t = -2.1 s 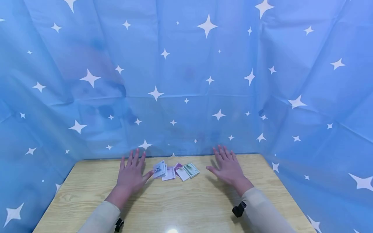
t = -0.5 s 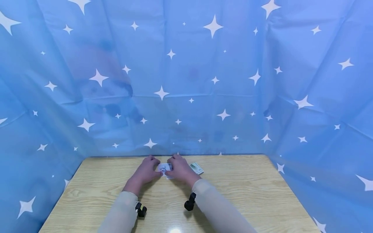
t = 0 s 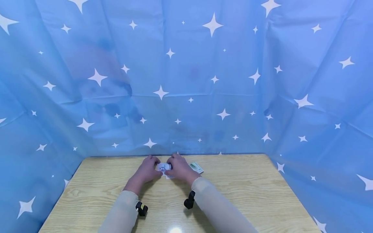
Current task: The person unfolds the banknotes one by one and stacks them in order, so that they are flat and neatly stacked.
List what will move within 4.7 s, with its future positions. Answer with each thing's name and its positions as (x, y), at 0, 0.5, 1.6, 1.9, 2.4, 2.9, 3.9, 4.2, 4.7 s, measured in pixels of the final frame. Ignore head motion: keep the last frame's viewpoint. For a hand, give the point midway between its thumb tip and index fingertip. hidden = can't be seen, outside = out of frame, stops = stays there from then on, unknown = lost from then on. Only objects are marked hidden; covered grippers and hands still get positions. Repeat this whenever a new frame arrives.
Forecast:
blue 10 banknote: (164, 168) (164, 167) (179, 179) (184, 186) (186, 194) (187, 195) (188, 193) (189, 192) (185, 192)
left hand: (165, 169) (164, 166) (178, 171) (184, 179) (188, 186) stops
right hand: (170, 169) (170, 166) (185, 169) (192, 177) (193, 185) (194, 186) (197, 184) stops

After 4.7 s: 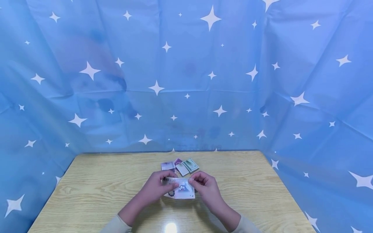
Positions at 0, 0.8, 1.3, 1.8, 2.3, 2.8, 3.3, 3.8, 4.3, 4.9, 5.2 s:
left hand: (183, 183) (180, 185) (178, 187) (178, 189) (178, 189) (176, 189) (176, 189) (175, 178) (169, 163) (170, 164) (170, 166)
right hand: (194, 180) (198, 183) (199, 186) (199, 188) (198, 187) (198, 189) (198, 188) (197, 180) (186, 164) (174, 162) (174, 165)

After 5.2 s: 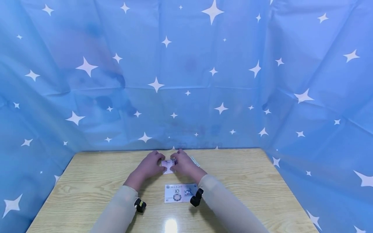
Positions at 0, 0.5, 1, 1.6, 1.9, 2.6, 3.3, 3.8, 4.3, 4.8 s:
purple 5 banknote: (168, 166) (168, 165) (168, 166) (168, 164) (170, 162) (174, 166) (182, 177) (183, 178) stops
left hand: (170, 164) (170, 165) (169, 163) (171, 159) (170, 157) (173, 163) (182, 174) (183, 173) (184, 175) (186, 176)
right hand: (174, 163) (174, 165) (174, 164) (175, 161) (179, 160) (184, 164) (189, 170) (190, 171) (192, 172) (193, 173)

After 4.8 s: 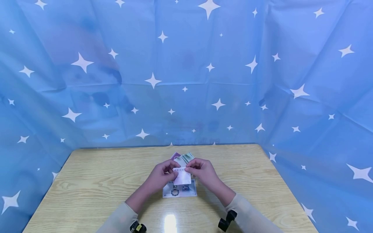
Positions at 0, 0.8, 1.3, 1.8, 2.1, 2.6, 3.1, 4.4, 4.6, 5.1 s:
purple 5 banknote: (182, 176) (184, 175) (185, 176) (180, 177) (180, 178) (181, 179) (180, 181) (179, 188) stops
left hand: (184, 171) (185, 170) (184, 170) (183, 173) (181, 172) (177, 173) (175, 175) (173, 183) stops
right hand: (190, 168) (193, 167) (194, 167) (195, 169) (196, 169) (199, 171) (197, 174) (194, 182) stops

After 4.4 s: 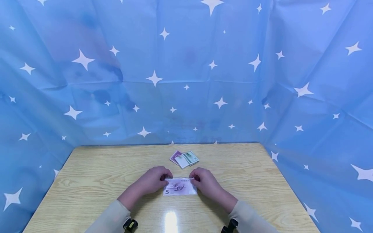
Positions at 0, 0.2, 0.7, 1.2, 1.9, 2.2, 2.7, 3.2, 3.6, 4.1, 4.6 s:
left hand: (174, 181) (174, 181) (174, 182) (174, 182) (175, 175) (180, 163) (191, 152) (195, 153) stops
right hand: (195, 181) (195, 181) (195, 180) (195, 180) (198, 173) (200, 163) (199, 161) (198, 162) (198, 161) (199, 161) (201, 158)

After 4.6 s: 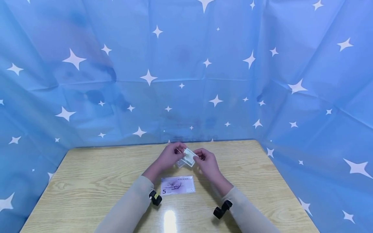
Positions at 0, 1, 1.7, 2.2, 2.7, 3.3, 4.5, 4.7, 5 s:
green banknote: (189, 157) (184, 170) (178, 177) stops
left hand: (191, 152) (186, 166) (179, 174) (182, 173) (181, 173) (181, 172) (179, 172) (176, 171) (173, 172)
right hand: (198, 156) (192, 166) (188, 172) (187, 172) (188, 171) (190, 170) (192, 171) (193, 170) (195, 170)

